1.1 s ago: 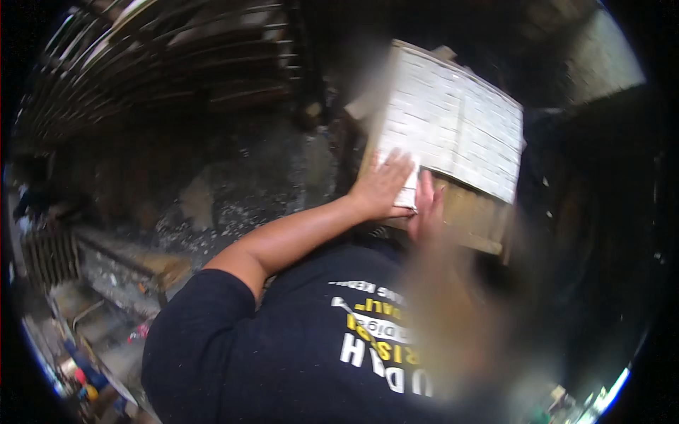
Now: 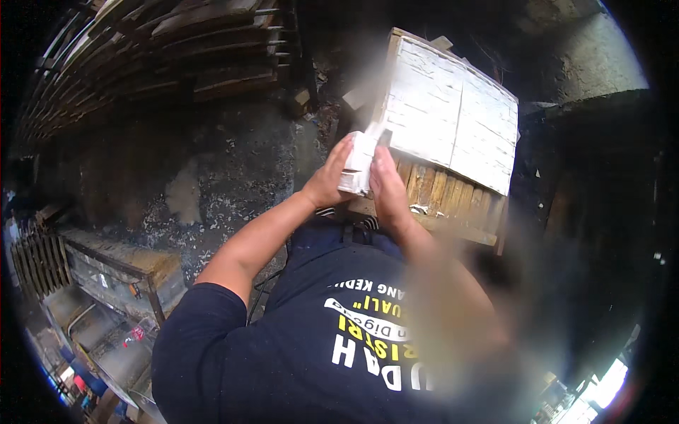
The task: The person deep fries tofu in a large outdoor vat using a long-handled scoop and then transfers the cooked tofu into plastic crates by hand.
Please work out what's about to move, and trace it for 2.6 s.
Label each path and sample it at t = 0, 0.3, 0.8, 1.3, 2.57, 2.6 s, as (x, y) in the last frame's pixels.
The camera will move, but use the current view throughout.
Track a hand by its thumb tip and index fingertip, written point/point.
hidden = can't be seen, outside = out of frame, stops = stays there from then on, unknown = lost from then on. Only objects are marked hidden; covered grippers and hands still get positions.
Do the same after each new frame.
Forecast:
stack of white tofu pieces: (358, 167) (393, 183) (417, 207) (487, 226) hidden hidden
single white tofu piece: hidden (384, 139) (384, 139) (384, 139) (275, 146) (275, 146)
left hand: (359, 189)/(357, 143) (385, 188)/(399, 155) (425, 199)/(424, 160) (455, 201)/(464, 162) (291, 161)/(272, 137) (291, 158)/(274, 134)
right hand: (382, 163)/(381, 151) (411, 155)/(393, 145) (441, 199)/(422, 183) (504, 225)/(502, 209) (428, 322)/(427, 321) (428, 319)/(428, 318)

